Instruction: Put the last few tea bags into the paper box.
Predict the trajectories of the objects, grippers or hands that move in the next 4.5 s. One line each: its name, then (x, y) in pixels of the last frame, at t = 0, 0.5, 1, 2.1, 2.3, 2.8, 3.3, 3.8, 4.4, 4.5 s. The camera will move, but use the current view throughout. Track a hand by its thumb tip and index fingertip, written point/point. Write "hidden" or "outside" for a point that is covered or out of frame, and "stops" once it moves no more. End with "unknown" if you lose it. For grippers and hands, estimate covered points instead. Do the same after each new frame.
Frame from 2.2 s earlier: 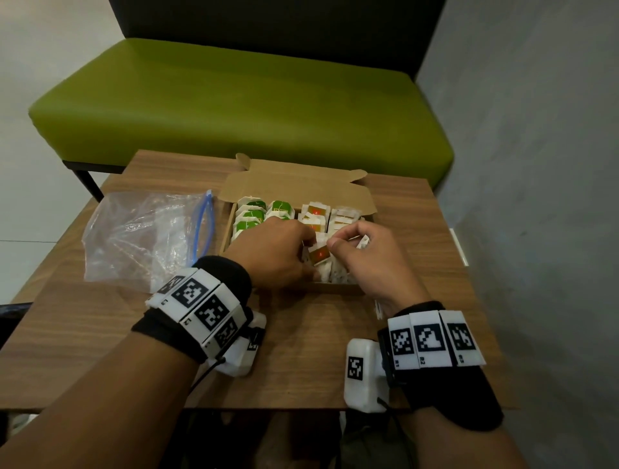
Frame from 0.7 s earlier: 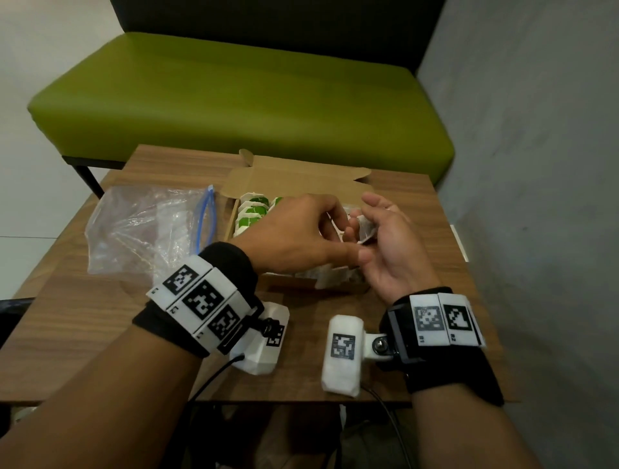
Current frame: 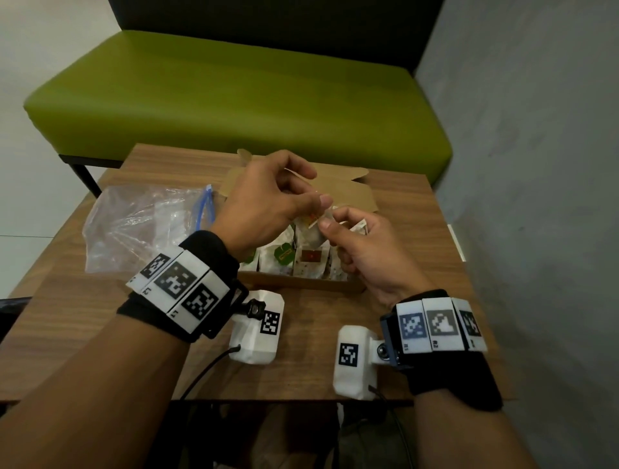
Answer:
white tea bag with orange tag: (317, 222) (326, 196) (346, 264) (345, 260) (343, 256) (352, 269) (342, 264) stops
white tea bag with orange tag: (359, 228) (368, 223) (396, 232) (381, 245) (379, 244) (381, 244) (382, 236) (349, 227) (337, 211) (336, 208)
left hand: (331, 194)/(315, 177) (332, 198)/(330, 201) (350, 270)/(350, 261) (346, 264)/(343, 244) (344, 258)/(343, 251) (349, 264)/(349, 255) (365, 225)/(339, 213) (347, 214)/(338, 216) (330, 205)/(331, 213) (335, 209)/(332, 213)
right hand: (319, 218)/(319, 225) (333, 206)/(332, 202) (364, 230)/(361, 217) (356, 256)/(352, 244) (355, 250)/(352, 244) (356, 246)/(352, 245) (429, 182)/(377, 195) (375, 184)/(332, 200) (341, 208)/(346, 200) (339, 205)/(350, 195)

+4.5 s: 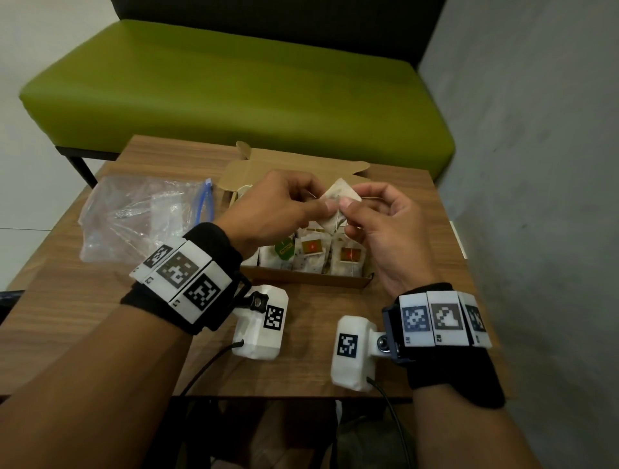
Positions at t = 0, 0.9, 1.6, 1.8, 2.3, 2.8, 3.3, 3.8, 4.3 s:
white tea bag with orange tag: (338, 201) (315, 175) (324, 179) (316, 172) (314, 163) (319, 170) (323, 172) (317, 168) (315, 166)
left hand: (336, 202)/(333, 207) (314, 175)/(304, 183) (328, 194)/(323, 187) (323, 184)/(316, 179) (320, 173)/(314, 167) (321, 181)/(320, 175) (324, 182)/(323, 175) (321, 184)/(320, 175) (319, 178)/(319, 172)
right hand: (340, 198)/(351, 188) (334, 199)/(336, 201) (344, 188)/(338, 193) (347, 186)/(342, 193) (325, 192)/(320, 202) (335, 187)/(334, 184) (328, 197)/(333, 197) (326, 201)/(331, 204) (325, 197)/(325, 197)

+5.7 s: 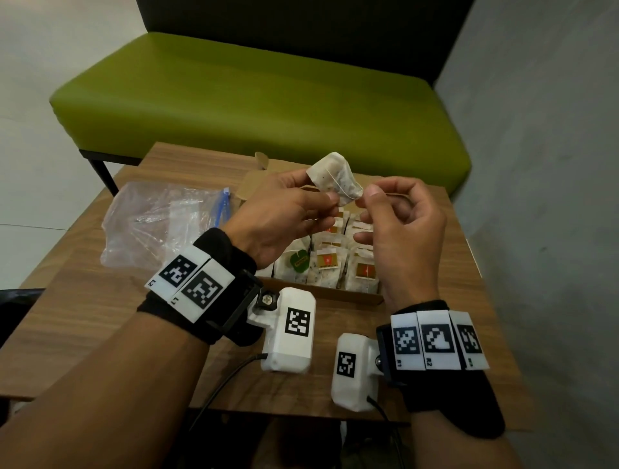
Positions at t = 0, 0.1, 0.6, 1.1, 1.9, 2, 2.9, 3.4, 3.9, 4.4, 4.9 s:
white tea bag with orange tag: (335, 178) (333, 179) (339, 186) (332, 187) (326, 188) (326, 188) (340, 188) (336, 192) (332, 225) (324, 271) (326, 265)
left hand: (337, 201)/(345, 187) (336, 200)/(344, 186) (347, 210)/(352, 191) (341, 209)/(350, 197) (330, 209)/(341, 196) (330, 209)/(340, 195) (332, 185)/(326, 183) (332, 184)/(326, 189) (332, 227)/(324, 224) (328, 274)/(320, 264) (326, 270)/(319, 265)
right hand: (370, 186)/(375, 185) (363, 186)/(375, 184) (362, 197)/(361, 199) (367, 200)/(356, 204) (355, 202)/(348, 209) (356, 202)/(346, 207) (342, 195)/(347, 197) (349, 196)/(360, 177) (337, 225)/(344, 215) (323, 292)/(323, 280) (320, 284)/(320, 286)

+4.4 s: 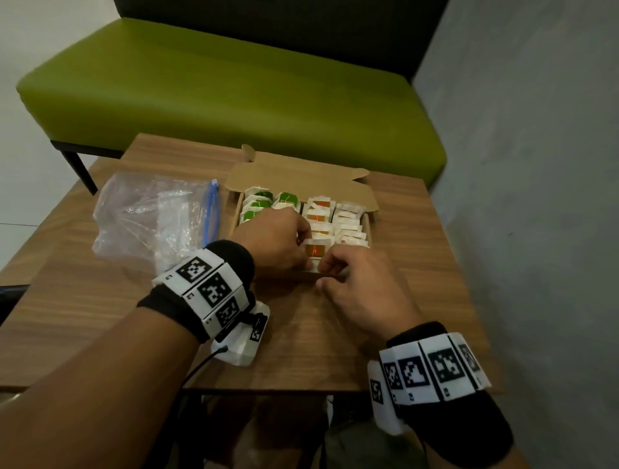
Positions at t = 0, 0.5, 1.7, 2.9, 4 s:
left hand: (317, 260)/(310, 250) (315, 256)/(309, 252) (314, 204)/(297, 200) (240, 237)/(231, 247) (236, 238)/(226, 243)
right hand: (314, 276)/(314, 265) (310, 270)/(310, 272) (350, 243)/(349, 238) (308, 248)/(316, 249) (315, 270)/(316, 271)

